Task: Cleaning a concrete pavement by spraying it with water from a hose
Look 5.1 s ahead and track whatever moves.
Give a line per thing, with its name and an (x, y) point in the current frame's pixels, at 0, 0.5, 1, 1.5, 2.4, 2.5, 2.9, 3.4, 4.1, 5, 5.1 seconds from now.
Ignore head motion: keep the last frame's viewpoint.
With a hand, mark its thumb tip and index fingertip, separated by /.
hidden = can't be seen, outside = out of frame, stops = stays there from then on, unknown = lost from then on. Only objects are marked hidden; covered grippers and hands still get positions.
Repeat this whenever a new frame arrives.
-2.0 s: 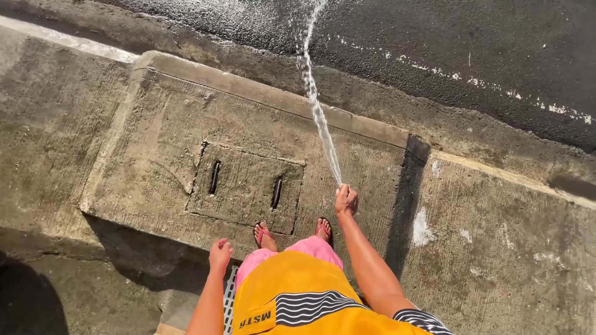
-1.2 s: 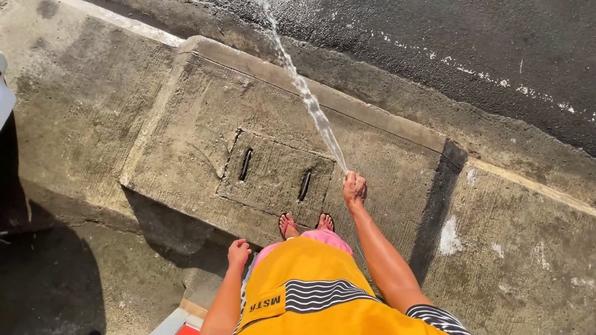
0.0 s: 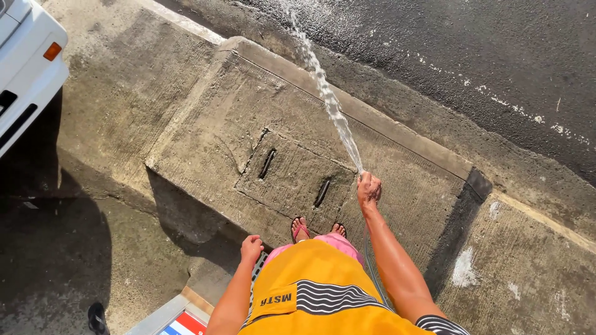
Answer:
grey-green garden hose: (371, 265) (361, 174) (363, 234) (363, 234) (372, 241) (374, 244) (376, 245) (376, 247) (388, 260) stops
left hand: (262, 238)/(262, 233) (257, 239)/(261, 236) (260, 238)/(265, 237) (264, 237)/(265, 233) (263, 238)/(264, 234) (263, 236)/(264, 233) (265, 236)/(265, 233) (266, 239)/(267, 235) (269, 236)/(270, 232) (275, 238)/(275, 233) (275, 238)/(276, 234)
right hand: (364, 173)/(356, 183) (363, 171)/(357, 183) (363, 177)/(356, 189) (364, 179)/(357, 190) (376, 188)/(368, 199) (379, 191)/(371, 201) (381, 191)/(374, 202) (383, 190)/(375, 200) (399, 206)/(391, 216) stops

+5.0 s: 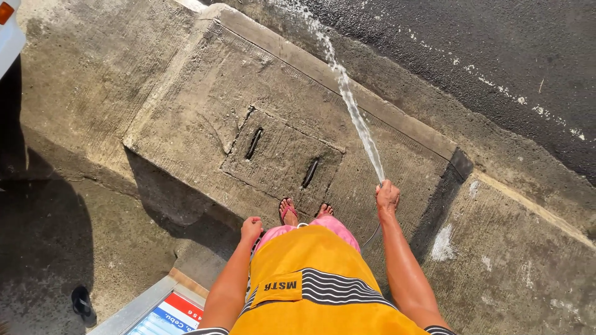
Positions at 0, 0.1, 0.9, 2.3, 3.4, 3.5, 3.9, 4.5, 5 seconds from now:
grey-green garden hose: (373, 235) (375, 240) (388, 260) (397, 289) (384, 268) (385, 269) (393, 283) (378, 259) (367, 242)
right hand: (384, 181)/(376, 192) (387, 185)/(378, 195) (413, 208)/(403, 216) (433, 246)/(420, 251) (402, 217)/(392, 225) (403, 219)/(394, 227) (417, 232)/(407, 238) (393, 205)/(386, 212) (397, 178)/(385, 187)

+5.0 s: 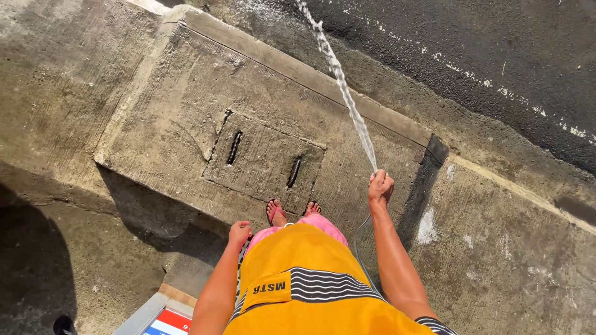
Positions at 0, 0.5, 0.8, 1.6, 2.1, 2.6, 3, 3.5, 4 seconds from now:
right hand: (379, 171)/(368, 180) (384, 167)/(373, 177) (387, 163)/(376, 174) (382, 156)/(371, 165) (383, 156)/(372, 166) (383, 155)/(372, 166) (379, 155)/(369, 165) (375, 154)/(365, 165) (383, 158)/(372, 169)

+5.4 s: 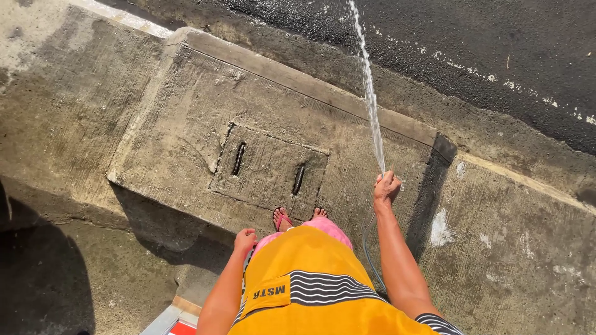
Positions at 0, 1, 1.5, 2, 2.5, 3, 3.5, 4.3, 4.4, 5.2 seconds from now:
right hand: (388, 171)/(376, 180) (389, 172)/(376, 181) (389, 173)/(377, 182) (389, 174)/(377, 183) (391, 174)/(378, 184) (392, 174)/(380, 183) (390, 175)/(378, 184) (397, 183)/(383, 191) stops

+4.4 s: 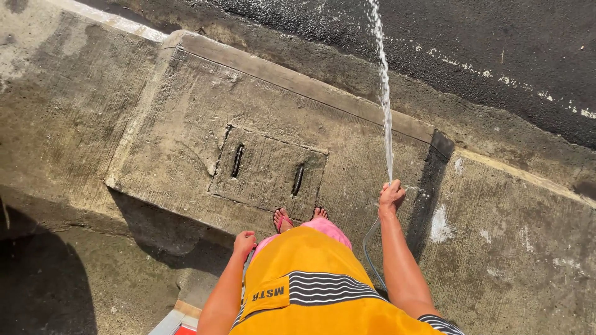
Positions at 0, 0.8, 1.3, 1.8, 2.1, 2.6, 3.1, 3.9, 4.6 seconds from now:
grey-green garden hose: (364, 242) (364, 243) (369, 243) (374, 240) (375, 234) (378, 228) (368, 240) (378, 242) (367, 253)
right hand: (395, 181)/(382, 188) (398, 184)/(385, 191) (394, 186)/(382, 194) (399, 194)/(388, 199) (401, 187)/(391, 192) (400, 179)/(392, 186) (393, 180)/(382, 188) (401, 183)/(387, 190) (382, 194)/(374, 201)

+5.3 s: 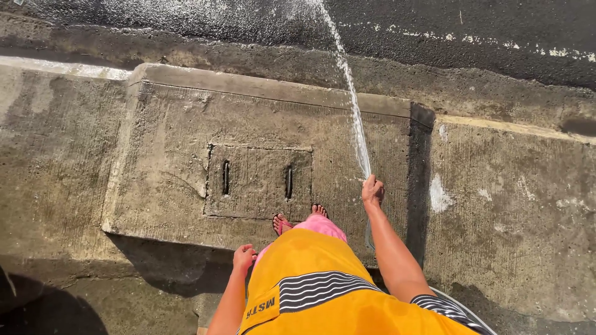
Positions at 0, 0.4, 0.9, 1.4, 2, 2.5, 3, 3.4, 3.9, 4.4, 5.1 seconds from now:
right hand: (367, 180)/(365, 188) (370, 181)/(363, 191) (364, 191)/(366, 195) (373, 187)/(365, 197) (372, 185)/(365, 195) (365, 175)/(357, 186) (368, 174)/(360, 185) (381, 171)/(370, 181) (381, 169)/(370, 179) (385, 173)/(374, 182) (386, 171)/(376, 181)

